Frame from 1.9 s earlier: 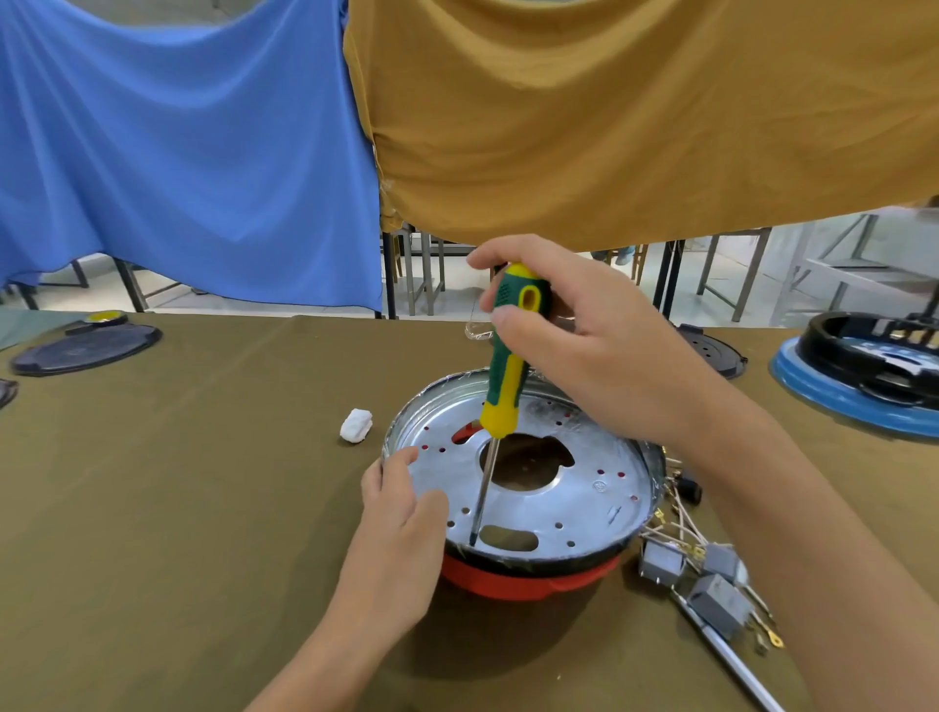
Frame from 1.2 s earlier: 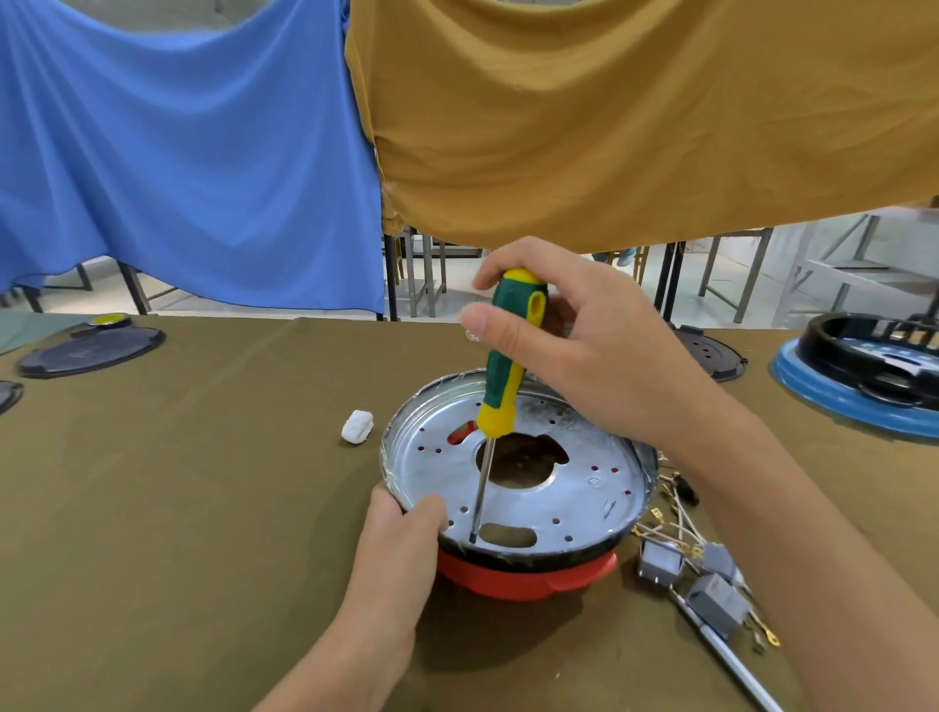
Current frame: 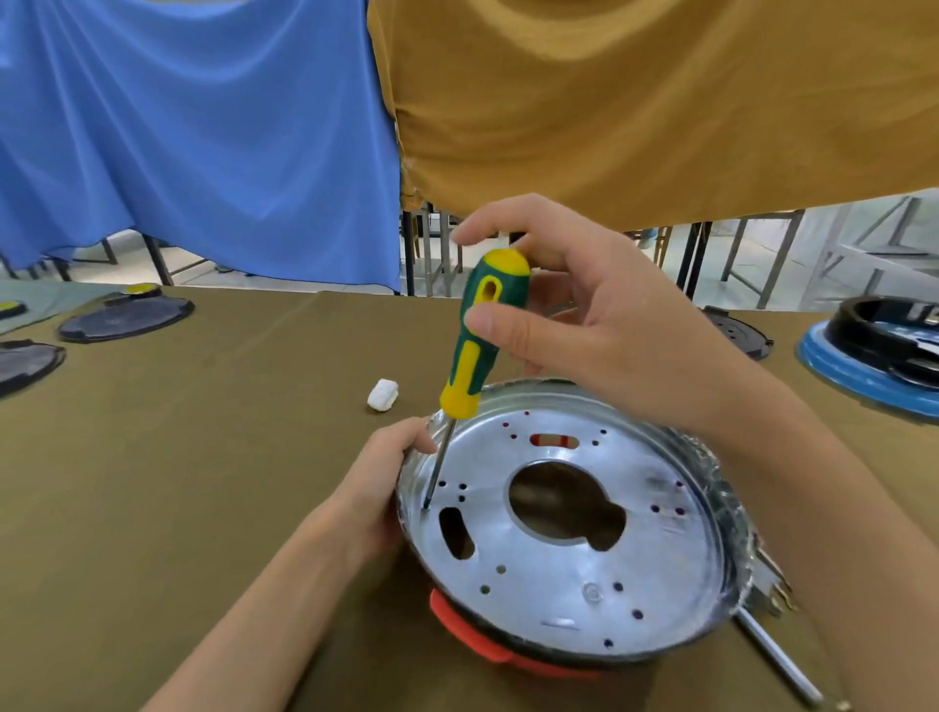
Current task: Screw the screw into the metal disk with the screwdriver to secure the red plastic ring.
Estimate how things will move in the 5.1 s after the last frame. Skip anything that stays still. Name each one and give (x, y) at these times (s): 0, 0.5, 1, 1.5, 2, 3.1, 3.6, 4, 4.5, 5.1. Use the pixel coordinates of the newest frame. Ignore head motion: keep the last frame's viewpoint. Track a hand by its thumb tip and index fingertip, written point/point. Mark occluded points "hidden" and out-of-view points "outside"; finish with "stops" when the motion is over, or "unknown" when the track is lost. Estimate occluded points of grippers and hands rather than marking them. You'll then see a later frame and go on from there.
green and yellow screwdriver: (471, 364) (449, 367) (465, 367) (461, 370) (459, 364) (456, 364) (456, 365) (454, 362) (459, 358) (459, 374)
red plastic ring: (496, 650) (522, 649) (504, 651) (511, 652) (513, 652) (516, 648) (514, 651) stops
left hand: (446, 455)/(449, 460) (432, 453)/(468, 397) (441, 458)/(488, 416) (436, 459)/(442, 465) (444, 454)/(419, 458) (441, 444)/(472, 402) (436, 452)/(472, 398) (431, 443)/(463, 410) (421, 453)/(458, 399) (424, 448)/(460, 407)
right hand: (469, 304)/(455, 253) (441, 310)/(420, 262) (441, 282)/(455, 273) (427, 278)/(463, 280) (433, 273)/(437, 266) (443, 291)/(437, 261) (447, 282)/(441, 263) (448, 276)/(429, 238) (449, 284)/(436, 245) (431, 286)/(431, 281)

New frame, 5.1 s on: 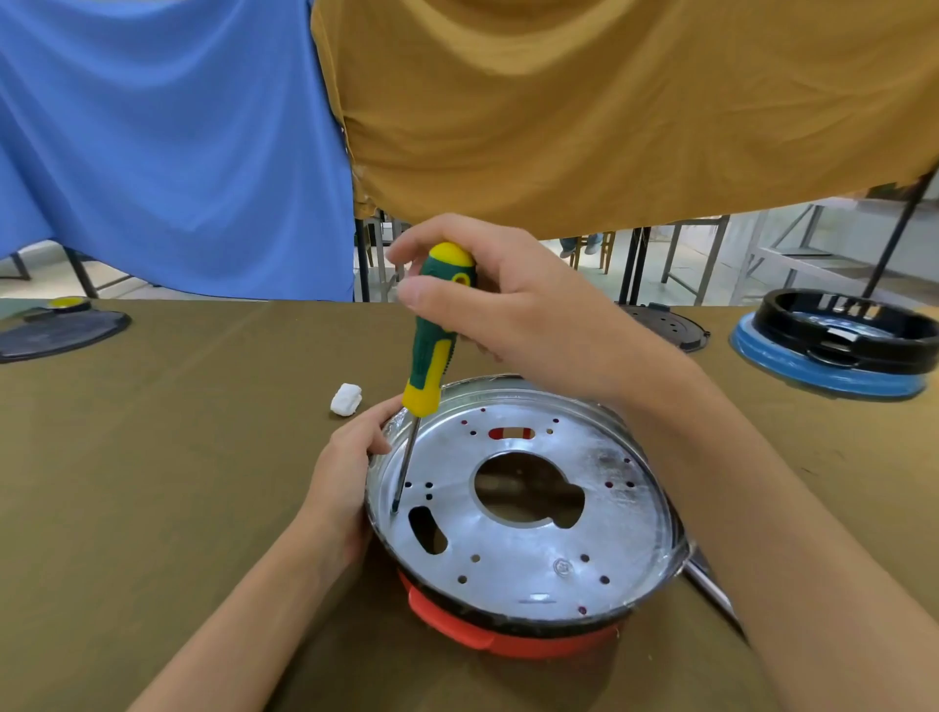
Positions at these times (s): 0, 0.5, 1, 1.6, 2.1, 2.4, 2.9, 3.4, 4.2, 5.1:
green and yellow screwdriver: (428, 364) (423, 359) (422, 355) (412, 358) (415, 359) (414, 357) (418, 354) (420, 362) (575, 261) (728, 463)
perforated metal disk: (527, 501) (526, 501) (527, 501) (527, 501) (527, 502) (526, 501) (526, 502) (527, 503) (529, 498) (513, 470)
red plastic ring: (494, 642) (495, 641) (495, 641) (495, 642) (495, 643) (494, 641) (496, 643) (495, 644) (496, 637) (539, 618)
left hand: (393, 446)/(427, 404) (400, 453)/(438, 417) (409, 430)/(409, 408) (407, 437)/(410, 440) (406, 442)/(374, 458) (408, 433)/(396, 432) (403, 444)/(415, 411) (405, 447)/(397, 411) (398, 464)/(392, 463) (388, 456)/(408, 441)
right hand: (398, 279)/(397, 275) (407, 284)/(405, 275) (383, 279)/(422, 277) (362, 293)/(427, 276) (361, 290)/(409, 282) (370, 272)/(409, 283) (381, 260)/(423, 283) (370, 267)/(441, 282) (630, 229)/(656, 214) (694, 461)/(653, 466)

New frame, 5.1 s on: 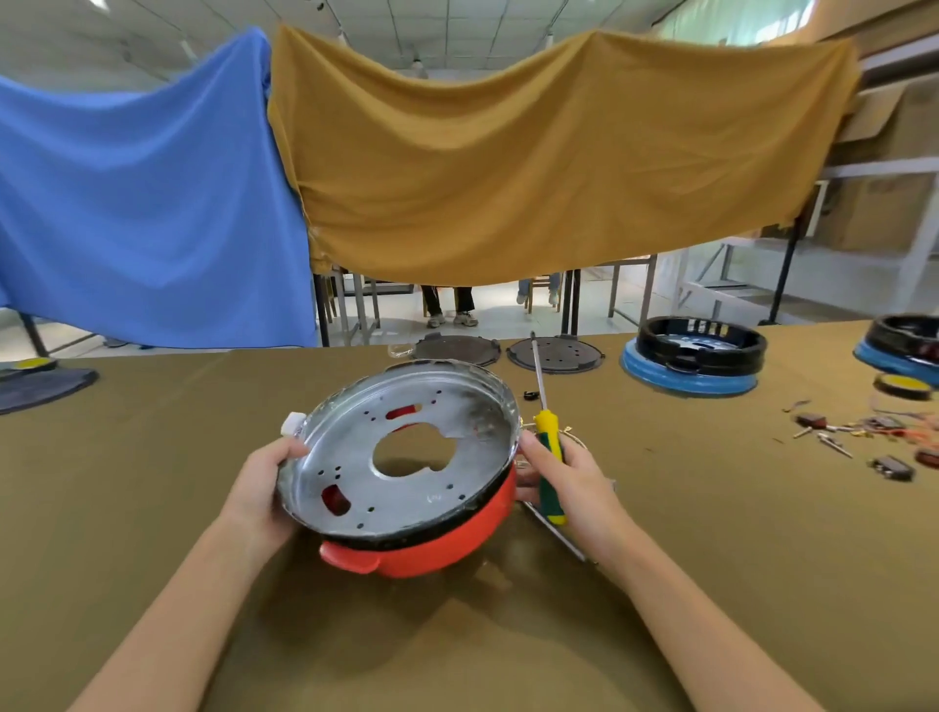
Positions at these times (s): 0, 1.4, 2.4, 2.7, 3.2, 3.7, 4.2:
green and yellow screwdriver: (547, 432) (625, 480) (554, 399) (550, 402) (566, 395) (560, 399) (555, 394)
perforated metal disk: (406, 452) (417, 477) (427, 396) (423, 382) (418, 376) (409, 361) (405, 366)
red plastic ring: (425, 555) (419, 572) hidden hidden (334, 467) (309, 460) (294, 433)
left hand: (316, 451)/(332, 440) (340, 501)/(317, 463) (377, 480)/(353, 398) (360, 449)/(358, 401) (305, 407)/(374, 392) (289, 401)/(348, 385) (346, 432)/(361, 395)
right hand: (520, 430)/(506, 442) (603, 550)/(621, 529) (508, 426)/(526, 428) (502, 428)/(519, 427) (510, 415)/(531, 417) (502, 413)/(526, 416) (507, 412)/(524, 413)

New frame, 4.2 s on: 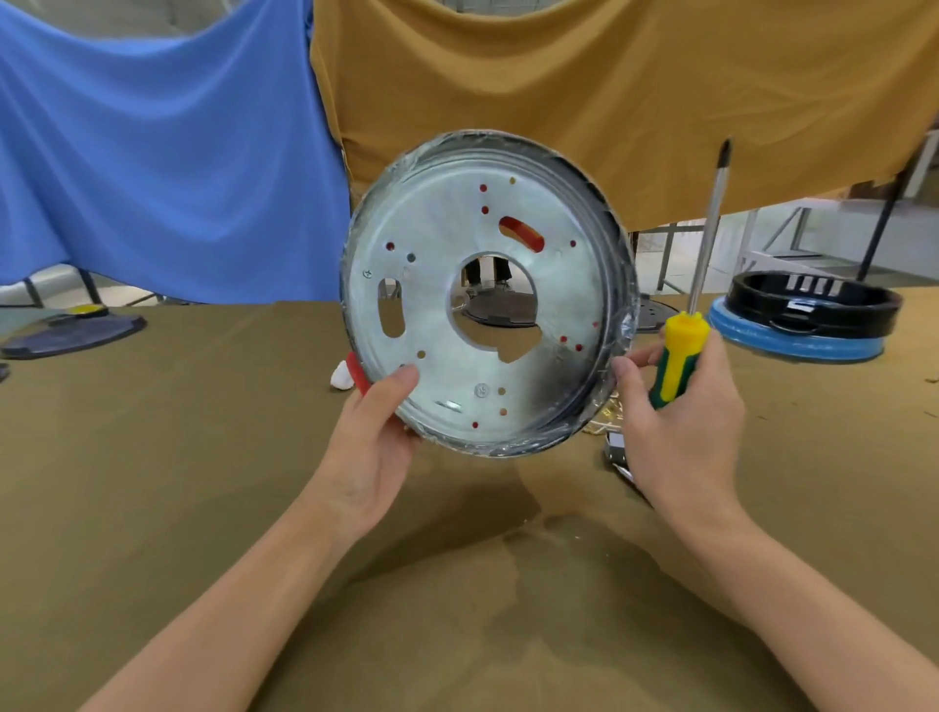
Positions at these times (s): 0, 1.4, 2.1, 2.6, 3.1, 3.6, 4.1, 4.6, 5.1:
green and yellow screwdriver: (685, 335) (552, 379) (555, 379) (555, 387) (524, 416) (547, 409) (584, 365) (601, 345) (592, 346)
perforated metal disk: (490, 295) (536, 328) (556, 324) (547, 331) (518, 340) (527, 339) (516, 336) (528, 335) (524, 336)
red plastic ring: (357, 371) (414, 372) (426, 379) (428, 386) (452, 438) (487, 423) (490, 407) (508, 416) (505, 414)
left hand: (421, 371)/(431, 333) (459, 388)/(452, 365) (472, 389)/(478, 367) (480, 393)/(489, 376) (447, 377)/(465, 385) (475, 385)/(468, 367) (485, 402)/(468, 340) (486, 408)/(479, 349) (489, 413)/(478, 348)
right hand: (614, 358)/(639, 358) (519, 431)/(540, 407) (515, 432)/(535, 407) (520, 441)/(544, 413) (492, 439)/(527, 430) (519, 425)/(546, 416) (525, 399)/(545, 392) (541, 373)/(590, 388) (531, 379)/(566, 390)

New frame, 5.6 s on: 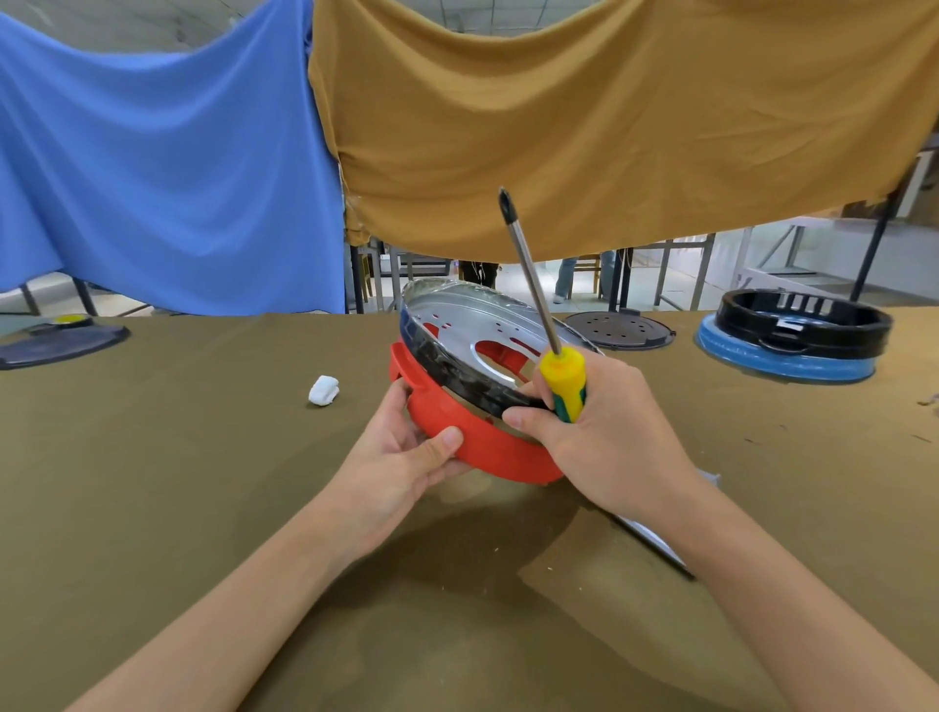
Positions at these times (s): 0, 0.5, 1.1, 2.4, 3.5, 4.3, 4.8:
green and yellow screwdriver: (563, 370) (561, 370) (569, 356) (571, 332) (531, 338) (525, 342) (543, 346)
red plastic ring: (475, 439) (473, 439) (472, 431) (471, 430) (457, 422) stops
right hand: (499, 403)/(534, 416) (498, 403)/(518, 412) (502, 397)/(535, 410) (509, 392)/(563, 377) (517, 413)/(530, 382) (513, 414)/(533, 388) (521, 422)/(544, 392)

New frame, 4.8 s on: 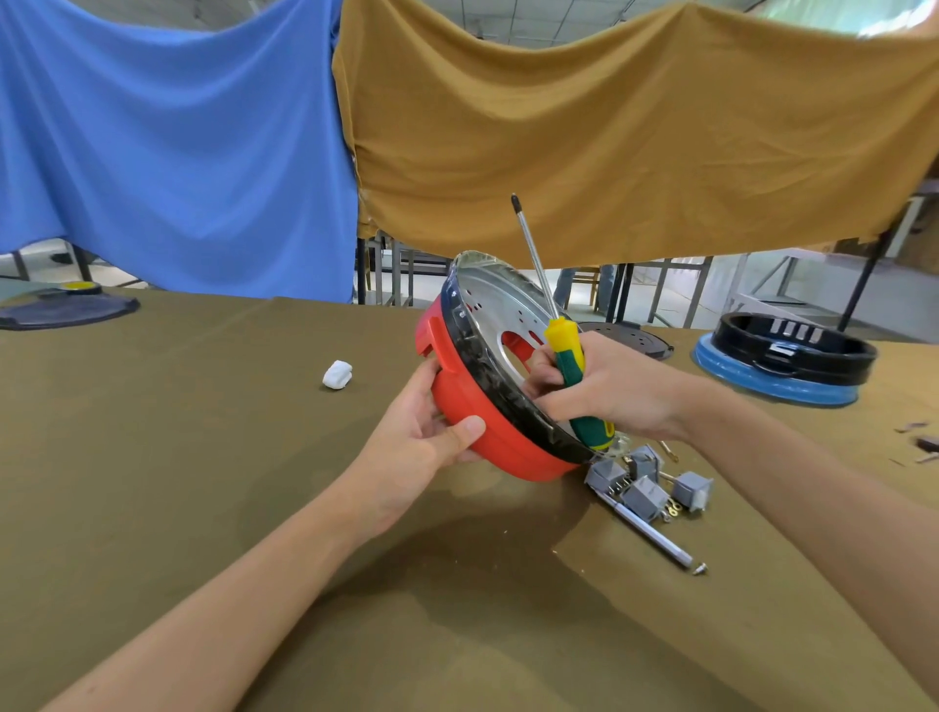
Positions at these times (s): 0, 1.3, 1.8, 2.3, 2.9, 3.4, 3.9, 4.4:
green and yellow screwdriver: (565, 345) (568, 388) (573, 391) (574, 392) (579, 401) (580, 396) (571, 415) (580, 418)
perforated metal disk: (521, 355) (500, 351) (506, 353) (509, 347) (506, 350) (551, 351) (536, 354) (514, 347)
red plastic ring: (478, 410) (469, 406) (471, 405) (471, 403) (468, 403) (454, 359) (432, 364) (416, 342)
left hand: (481, 425)/(469, 352) (477, 412)/(463, 358) (478, 414)/(467, 356) (487, 414)/(469, 351) (486, 419)/(470, 352) (494, 440)/(490, 362) (490, 464)/(484, 395) (471, 466)/(469, 410)
right hand: (537, 414)/(563, 387) (501, 414)/(524, 409) (507, 411)/(528, 414) (521, 409)/(550, 431) (518, 412)/(559, 439) (525, 455)/(567, 438) (520, 459)/(563, 458) (545, 460)/(579, 472)

